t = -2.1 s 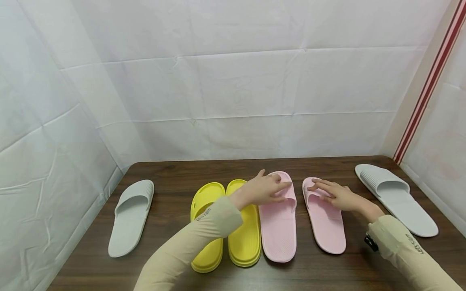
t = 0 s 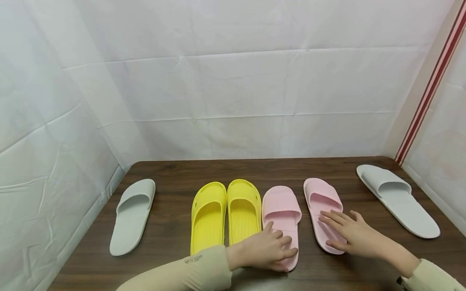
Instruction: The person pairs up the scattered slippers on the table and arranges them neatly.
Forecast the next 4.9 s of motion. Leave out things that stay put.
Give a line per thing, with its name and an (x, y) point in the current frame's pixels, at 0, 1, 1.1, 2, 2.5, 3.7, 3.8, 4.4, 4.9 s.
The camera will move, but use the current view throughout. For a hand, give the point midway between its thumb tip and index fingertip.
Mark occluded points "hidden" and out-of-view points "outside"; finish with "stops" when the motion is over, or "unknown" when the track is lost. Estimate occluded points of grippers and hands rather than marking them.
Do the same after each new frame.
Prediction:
pink slipper: (326, 215) (326, 215) (325, 215) (318, 217) stops
right hand: (313, 225) (313, 235) (313, 236) (307, 237) (306, 237) (312, 226) (314, 225) (325, 212) (335, 198)

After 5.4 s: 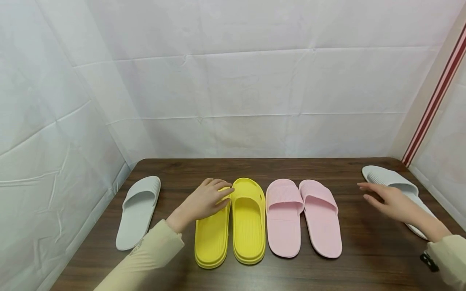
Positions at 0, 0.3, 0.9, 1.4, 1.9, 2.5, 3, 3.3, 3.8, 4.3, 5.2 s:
light gray slipper: (138, 213) (138, 213) (138, 213) (138, 213) (138, 213) (138, 213) (139, 213) (139, 215) (145, 220) stops
light gray slipper: (406, 201) (406, 201) (406, 201) (406, 201) (406, 201) (406, 201) (404, 204) (404, 207) (404, 210) (404, 214) (403, 221)
left hand: (228, 193) (210, 189) (187, 183) (173, 181) (161, 185) (155, 183) (153, 182) (155, 183) (158, 187) stops
right hand: (350, 188) (356, 181) (364, 173) (365, 171) (367, 170) (371, 173) (370, 174) (371, 176) (373, 180) (374, 183) (373, 189)

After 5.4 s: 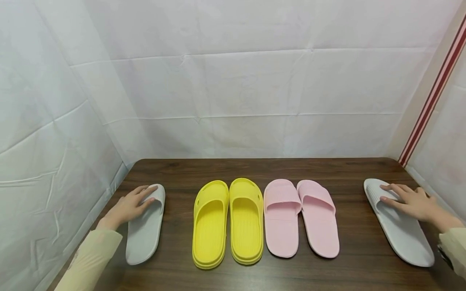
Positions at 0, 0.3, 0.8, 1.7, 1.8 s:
light gray slipper: (145, 224) (145, 223) (147, 222) (171, 202) (174, 202)
left hand: (156, 191) (155, 191) (155, 189) (173, 170) (177, 169)

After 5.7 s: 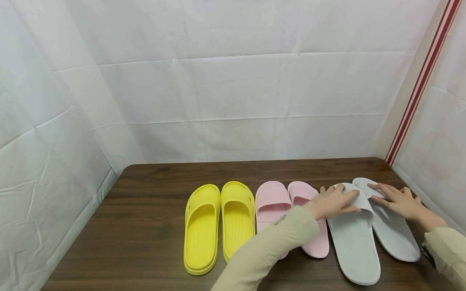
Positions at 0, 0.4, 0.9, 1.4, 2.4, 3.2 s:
light gray slipper: (352, 232) (352, 236) (352, 235) (352, 236) (345, 217) (345, 217)
left hand: (349, 200) (345, 208) (367, 249) (362, 276) (355, 251) (355, 251)

